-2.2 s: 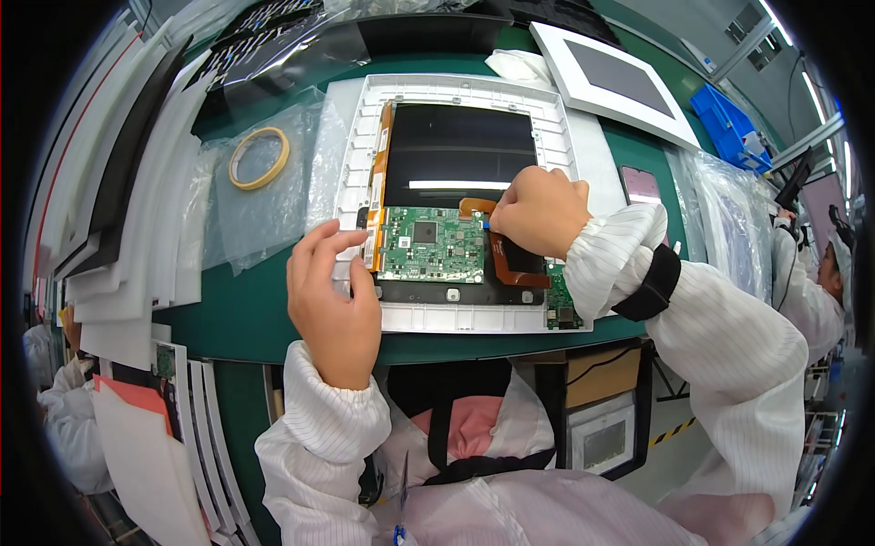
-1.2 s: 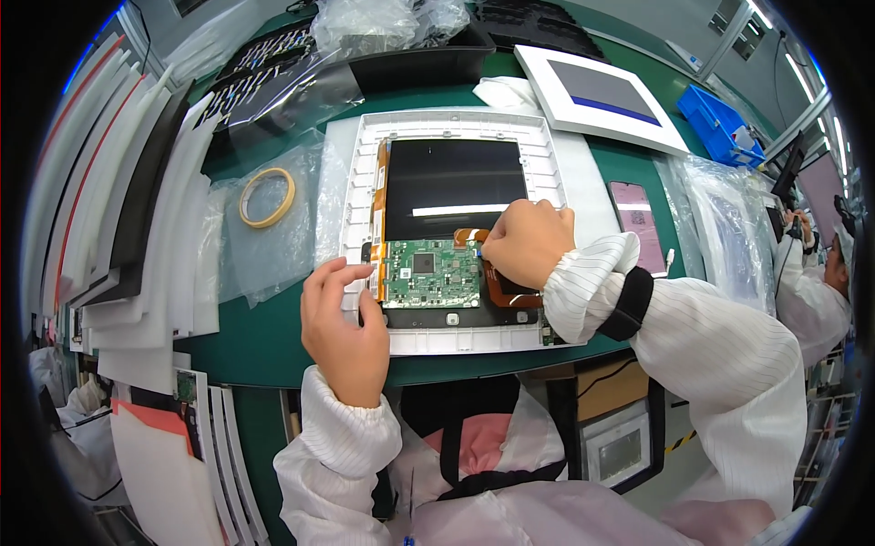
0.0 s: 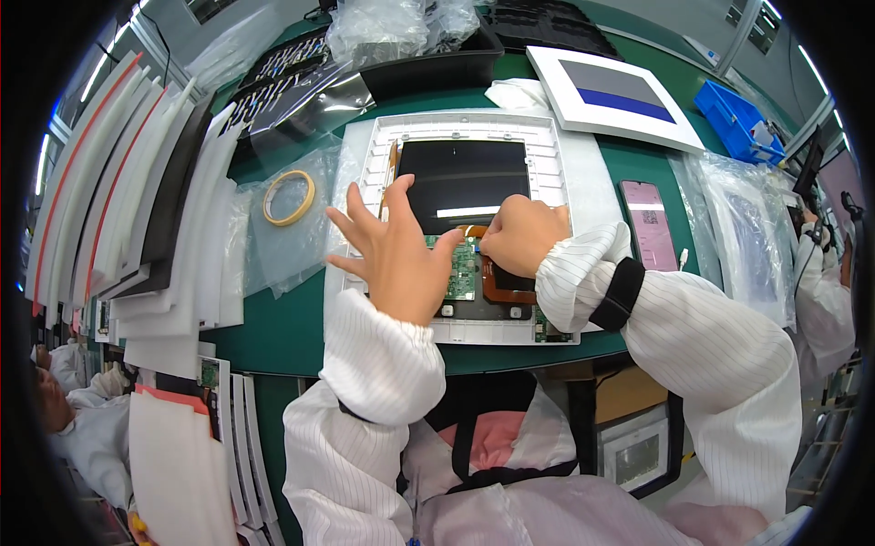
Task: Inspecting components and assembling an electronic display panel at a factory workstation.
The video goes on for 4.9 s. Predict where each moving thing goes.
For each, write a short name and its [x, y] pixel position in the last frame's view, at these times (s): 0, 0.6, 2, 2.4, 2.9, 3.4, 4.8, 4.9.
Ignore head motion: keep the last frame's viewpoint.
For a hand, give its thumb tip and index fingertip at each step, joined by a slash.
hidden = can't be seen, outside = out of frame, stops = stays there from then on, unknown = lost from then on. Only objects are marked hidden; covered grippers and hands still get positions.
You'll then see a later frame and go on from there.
open white display housing with circuit boards: [465, 225] [465, 225] [465, 225] [465, 225] [486, 227] [480, 235] [497, 239] [492, 237]
short white ribbon cable with blue tip: [481, 246] [493, 246] [534, 259] stops
left hand: [444, 237]/[403, 184] [461, 243]/[402, 182] [377, 293]/[373, 294] [392, 300]/[382, 296] [384, 298]/[379, 291] [347, 304]/[348, 286] [354, 275]/[358, 268] [345, 275]/[350, 261]
right hand: [494, 241]/[500, 249] [489, 243]/[497, 249] [589, 218]/[597, 212] [600, 224]/[606, 208] [610, 296]/[619, 264] [605, 272]/[610, 274] [523, 339]/[497, 334] [517, 337]/[489, 340]

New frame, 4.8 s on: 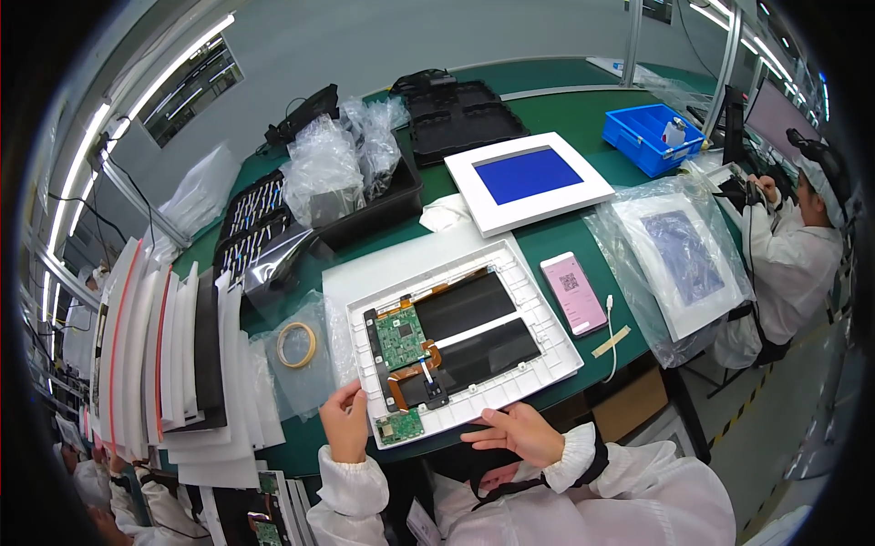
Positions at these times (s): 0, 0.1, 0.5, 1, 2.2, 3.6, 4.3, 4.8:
white-framed display with blue screen: [528, 175] [528, 175] [528, 175] [528, 175] [530, 172] [493, 331] [513, 335] [600, 144]
left hand: [360, 392]/[361, 385] [353, 393]/[354, 382] [365, 400]/[351, 381] [359, 412]/[337, 399] [360, 413]/[356, 410] [347, 409]/[374, 385] [378, 390]/[405, 371] [426, 345]/[432, 311]
right hand: [486, 409]/[472, 409] [482, 409]/[467, 415] outside [556, 397]/[559, 358] [556, 188]/[554, 204] [560, 432]/[556, 399] [566, 433]/[566, 390] [687, 237]/[695, 204]

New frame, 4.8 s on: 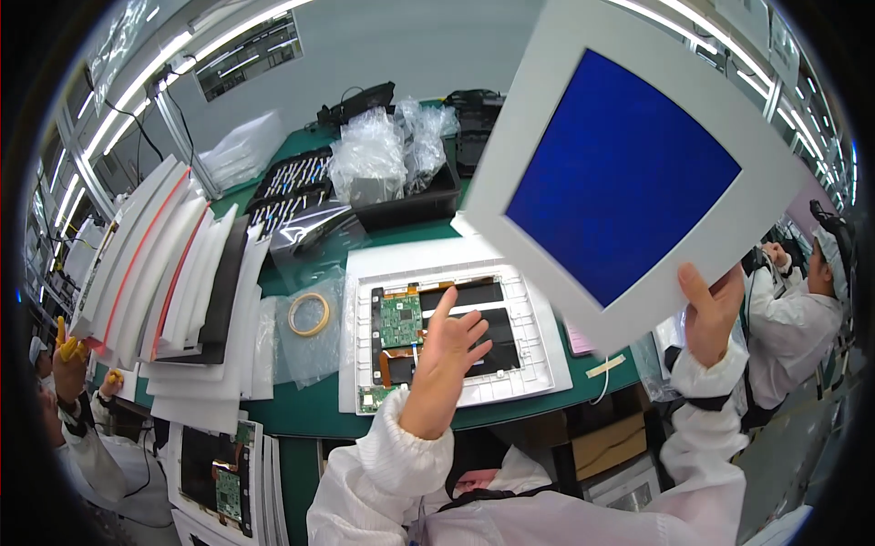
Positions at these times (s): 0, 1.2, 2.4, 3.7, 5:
white-framed display with blue screen: [626, 175] [696, 341] [680, 357] [690, 333] [689, 323]
flat black plastic cover plate: hidden [688, 350] [688, 350] [698, 337] [711, 286]
left hand: [447, 316]/[454, 295] [599, 393]/[605, 399] [623, 452]/[622, 439] [670, 401]/[664, 396] [670, 399]/[661, 394]
right hand: [687, 266]/[700, 241] [765, 356]/[781, 342] [735, 354]/[729, 337] [672, 320]/[682, 312] [728, 289]/[731, 285]

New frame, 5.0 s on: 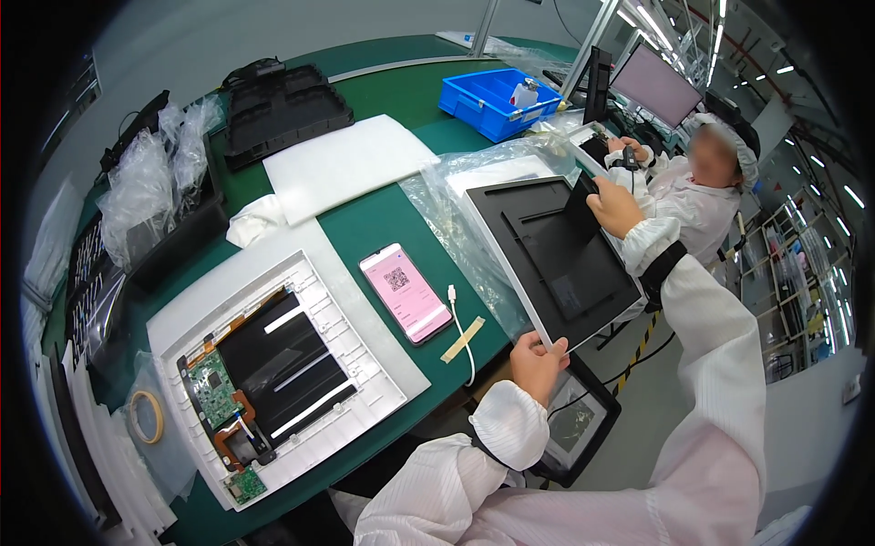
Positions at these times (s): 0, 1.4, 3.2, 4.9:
white-framed display with blue screen: [558, 257] [582, 233] [544, 212] [544, 212]
flat black plastic cover plate: [581, 212] [490, 373] [365, 505] [322, 492]
left hand: [564, 339]/[550, 334] [516, 368]/[458, 324] [414, 456]/[386, 388] [212, 499]/[183, 483]
right hand: [593, 193]/[596, 188] [653, 261]/[646, 249] [443, 409]/[416, 370] [390, 410]/[378, 403]

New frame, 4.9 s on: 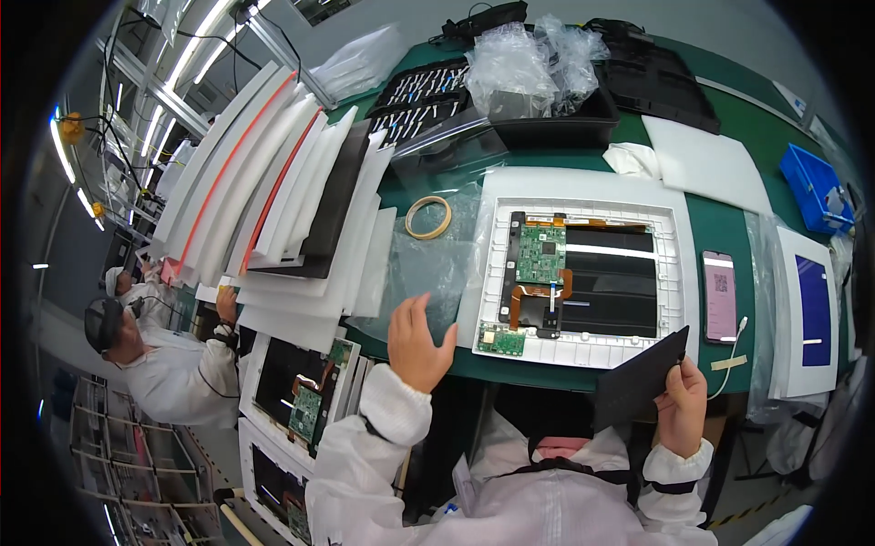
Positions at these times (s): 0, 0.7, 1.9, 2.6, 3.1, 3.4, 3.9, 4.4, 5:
flat black plastic cover plate: [641, 378] [508, 354] [544, 383] [519, 312] [535, 89] [529, 115] hidden hidden hidden
small clear plastic bag: [424, 284] [473, 329] [530, 382] [527, 292] [525, 81] [521, 105] [514, 103] stops
clear protective film sheet: [448, 153] [448, 153] [448, 153] [448, 153] [448, 153] [448, 153] [449, 151] [439, 120] [447, 179]
left hand: [441, 327]/[431, 298] [451, 341]/[450, 333] [438, 285]/[458, 299] [496, 261]/[491, 249] [433, 330]/[408, 317] [440, 328]/[421, 320] [441, 330]/[426, 322] [443, 321]/[435, 318] [427, 244]/[438, 209]
right hand: [678, 366]/[667, 357] [531, 309]/[522, 310] [552, 390]/[593, 285] [546, 310]/[539, 285] [554, 59]/[539, 57] [530, 84]/[531, 68] [508, 103]/[508, 99] [485, 80]/[493, 82] [573, 118]/[559, 104]

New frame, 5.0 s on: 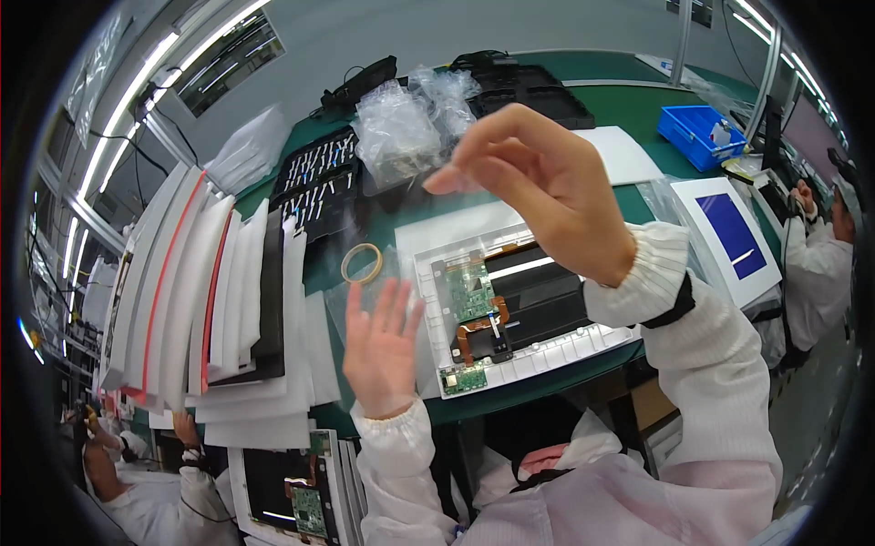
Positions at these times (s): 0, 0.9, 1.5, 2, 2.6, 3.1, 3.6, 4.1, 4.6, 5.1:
clear protective film sheet: [403, 253] [788, 250] [757, 214] [730, 229] [730, 229] [736, 227] [725, 231] [726, 223] stops
left hand: [369, 317]/[364, 283] [747, 212]/[744, 212] [718, 158]/[712, 157] [690, 193]/[687, 190] [689, 196]/[687, 191] [696, 194]/[697, 187] [710, 223]/[706, 200] [685, 186]/[664, 159] [402, 384]/[369, 366] [409, 366]/[396, 353]
right hand: [481, 173]/[468, 165] [812, 264]/[797, 239] [784, 230]/[777, 234] [766, 263]/[763, 265] [763, 266]/[762, 265] [766, 255]/[771, 242] [720, 238]/[726, 214] [732, 267]/[736, 234] [661, 256]/[651, 219] [602, 264]/[597, 246]

